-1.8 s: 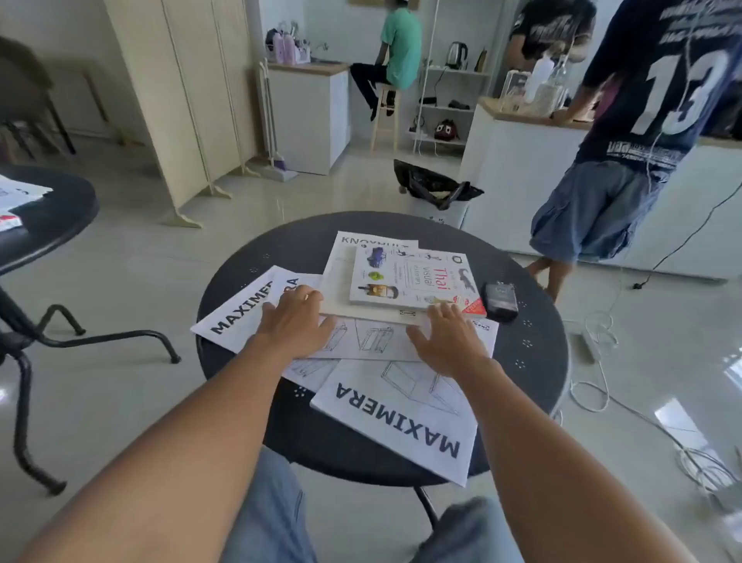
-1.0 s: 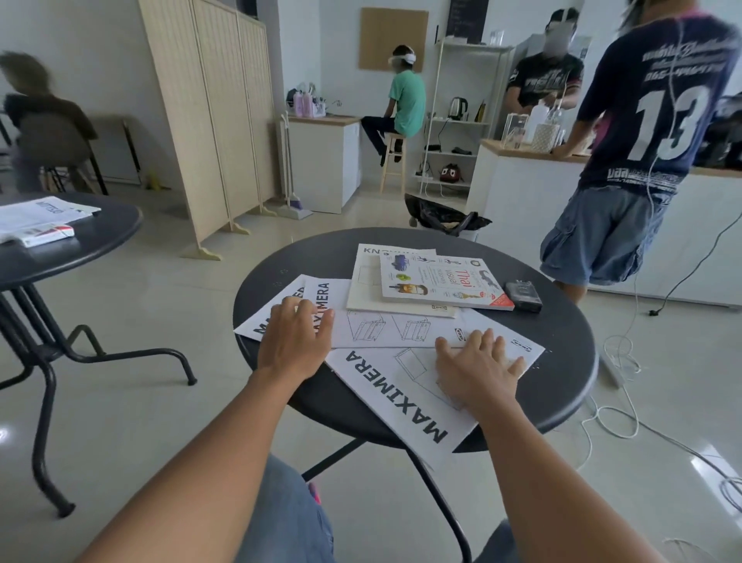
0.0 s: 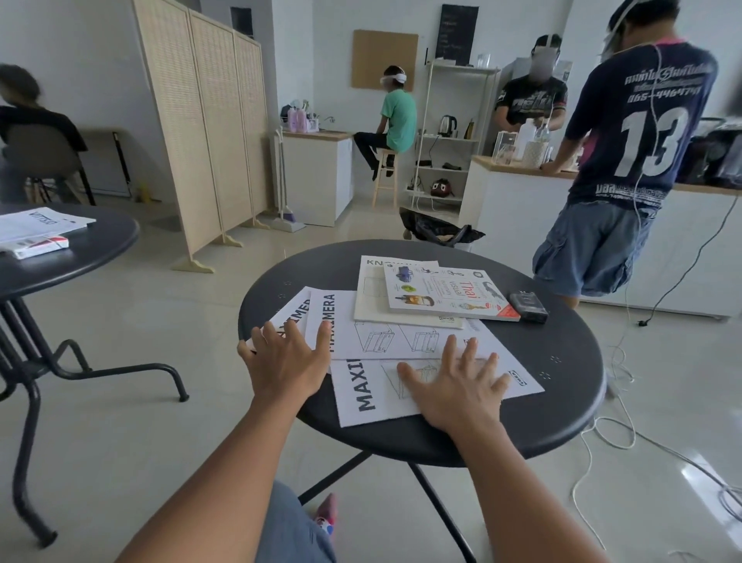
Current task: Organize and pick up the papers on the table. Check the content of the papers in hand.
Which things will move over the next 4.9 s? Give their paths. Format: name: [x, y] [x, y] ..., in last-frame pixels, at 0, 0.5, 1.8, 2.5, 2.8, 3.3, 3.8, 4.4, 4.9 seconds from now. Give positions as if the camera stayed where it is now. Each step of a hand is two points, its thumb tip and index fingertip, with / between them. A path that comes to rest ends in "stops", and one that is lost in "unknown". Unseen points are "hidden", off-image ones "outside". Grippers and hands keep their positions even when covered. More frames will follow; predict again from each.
white MAXIMERA manual: [431, 377] [393, 371] [308, 296] [381, 231] [384, 261] [385, 257] [338, 283] [281, 330] [270, 334]
white MAXIMERA manual: [292, 325] [293, 317] [236, 220] hidden hidden hidden hidden hidden hidden
white MAXIMERA manual: [388, 338] [388, 338] [381, 315] hidden hidden hidden hidden [367, 328] [363, 331]
left hand: [322, 323]/[291, 333] [303, 327]/[269, 327] [266, 258]/[266, 242] [324, 173]/[338, 183] [319, 240]/[327, 238] [313, 254]/[316, 244] [275, 285]/[288, 286] [218, 326]/[233, 313] [207, 330]/[219, 325]
right hand: [403, 362]/[456, 334] [371, 361]/[421, 329] [384, 318]/[385, 315] [410, 313]/[415, 301] [426, 329]/[427, 311] [441, 317]/[429, 310] [426, 325]/[414, 312] [383, 355]/[395, 336] [369, 346]/[390, 338]

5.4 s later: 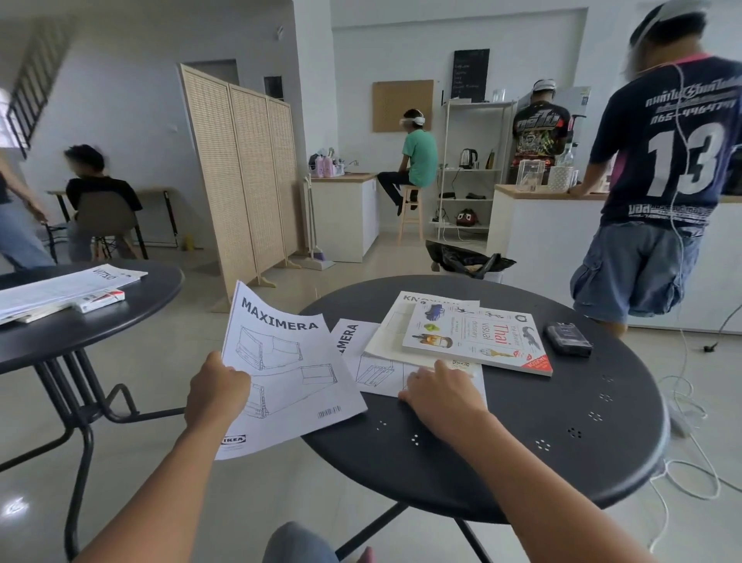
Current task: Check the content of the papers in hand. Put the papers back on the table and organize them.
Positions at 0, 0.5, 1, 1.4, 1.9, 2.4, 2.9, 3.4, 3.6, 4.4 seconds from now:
white MAXIMERA manual: [282, 371] [272, 379] [258, 381] [289, 372] [306, 379] [329, 386] [334, 383] [330, 373] [326, 371] [312, 361]
white MAXIMERA manual: hidden hidden hidden hidden hidden [312, 434] [317, 436] [323, 432] [327, 435] [322, 427]
white MAXIMERA manual: [392, 371] [387, 373] [389, 372] [389, 353] [362, 370] [356, 332] [364, 330] hidden hidden hidden
cream KNOXHULT manual: [408, 331] [408, 331] [408, 331] [408, 331] [408, 331] [393, 350] [402, 362] [387, 368] [381, 370] [381, 372]
Thai visual dictionary: [475, 335] [475, 335] [475, 335] [475, 335] [475, 335] [460, 362] [477, 367] [448, 377] [447, 377] [512, 378]
left hand: [229, 377]/[232, 368] [215, 385]/[218, 376] [203, 389]/[214, 382] [228, 381]/[248, 372] [307, 349]/[315, 369] [300, 377]/[302, 379] [308, 377]/[294, 373] [355, 384]/[301, 367] [344, 385]/[307, 368] [338, 375]/[317, 367]
right hand: [410, 387]/[417, 385] [381, 391]/[423, 395] [418, 386]/[411, 392] [404, 361]/[412, 382] [329, 378]/[339, 397] [399, 384]/[396, 365] [430, 374]/[443, 359] [415, 387]/[415, 374] [410, 390]/[416, 368] [435, 370]/[465, 378]

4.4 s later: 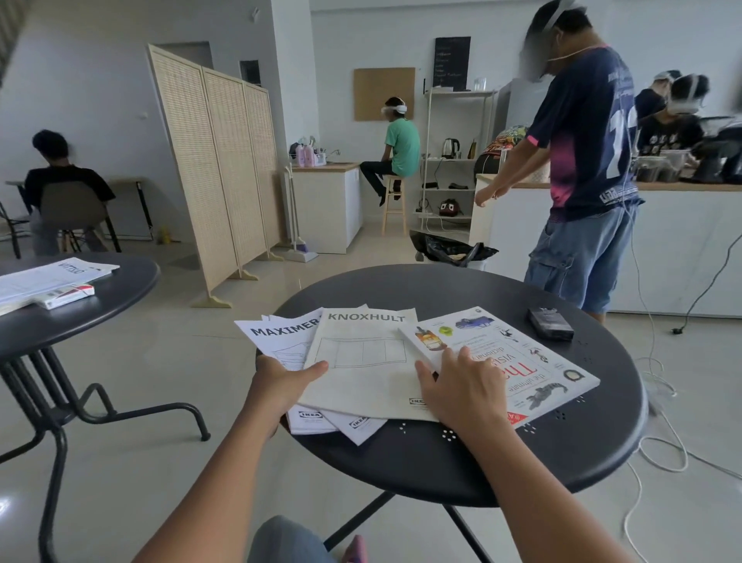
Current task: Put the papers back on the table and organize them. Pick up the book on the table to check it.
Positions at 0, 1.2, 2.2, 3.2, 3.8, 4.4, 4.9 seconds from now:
white MAXIMERA manual: [297, 354] [335, 260] hidden hidden hidden hidden hidden
cream KNOXHULT manual: [368, 362] [419, 307] [382, 285] [350, 343] [354, 356] [360, 355] [367, 356]
Thai visual dictionary: [501, 363] [525, 354] [525, 354] [525, 354] [487, 358] [487, 349] [480, 323]
left hand: [324, 367]/[302, 360] [334, 325]/[344, 293] [314, 275]/[316, 263] [298, 353]/[307, 355] [300, 357]/[304, 357] stops
right hand: [422, 359]/[452, 366] [448, 321]/[453, 313] [430, 276]/[431, 274] [410, 349]/[400, 345] [489, 359]/[530, 359] [516, 346]/[536, 346] [502, 295]/[526, 278]

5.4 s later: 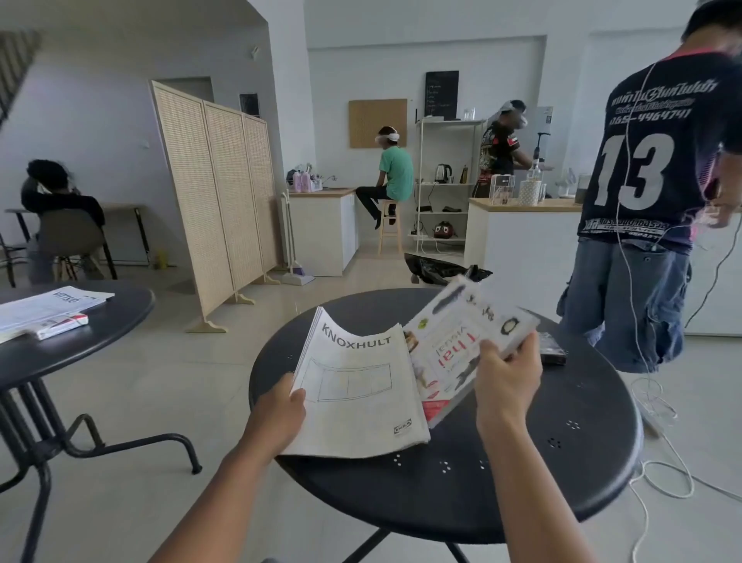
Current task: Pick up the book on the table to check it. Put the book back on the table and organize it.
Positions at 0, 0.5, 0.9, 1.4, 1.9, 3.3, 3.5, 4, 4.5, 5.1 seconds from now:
cream KNOXHULT manual: [357, 388] [367, 444] [363, 467] [362, 437] [341, 407] [393, 238] [393, 228] [392, 232] [386, 269] hidden
Thai visual dictionary: [458, 348] [388, 344] [389, 398] [412, 377] [427, 404] [396, 338] [397, 328] [396, 329] [396, 350] [390, 368]
left hand: [295, 389]/[304, 393] [285, 361]/[299, 373] [325, 392]/[312, 396] [317, 384]/[309, 401] [306, 367]/[305, 406] [348, 344]/[347, 334] [345, 334]/[347, 329] [347, 344]/[345, 340] [346, 355]/[338, 328] [341, 364]/[335, 365]
right hand: [489, 347]/[499, 336] [453, 285]/[443, 279] [446, 364]/[439, 357] [445, 358]/[443, 354] [463, 372]/[466, 372] [450, 335]/[447, 332] [451, 325]/[451, 325] [451, 333]/[449, 334] [445, 340]/[437, 339] [434, 359]/[442, 378]

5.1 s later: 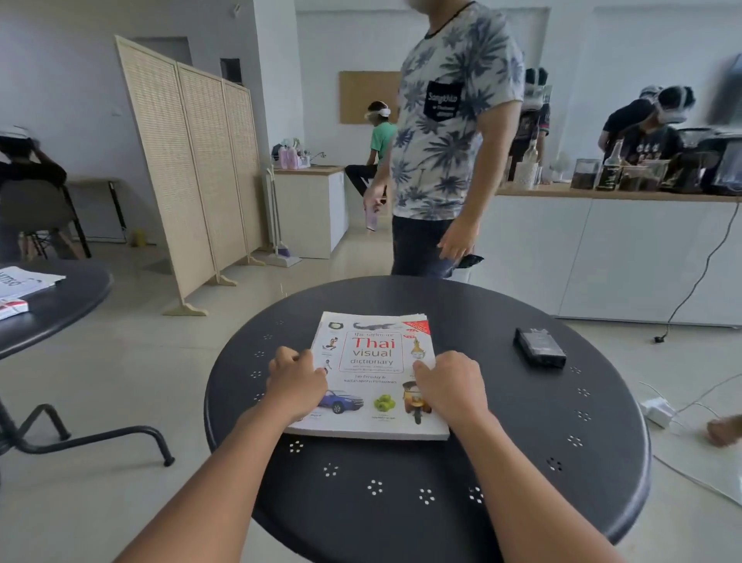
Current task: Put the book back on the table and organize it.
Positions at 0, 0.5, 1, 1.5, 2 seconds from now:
small black box: [539, 347] [539, 347] [504, 350] [457, 358] [456, 359]
left hand: [316, 366]/[310, 365] [375, 373]/[360, 341] [381, 375]/[365, 344] stops
right hand: [422, 361]/[431, 384] [478, 347]/[485, 340] [495, 366]/[500, 362] [449, 371]/[450, 351] [453, 368]/[449, 351]

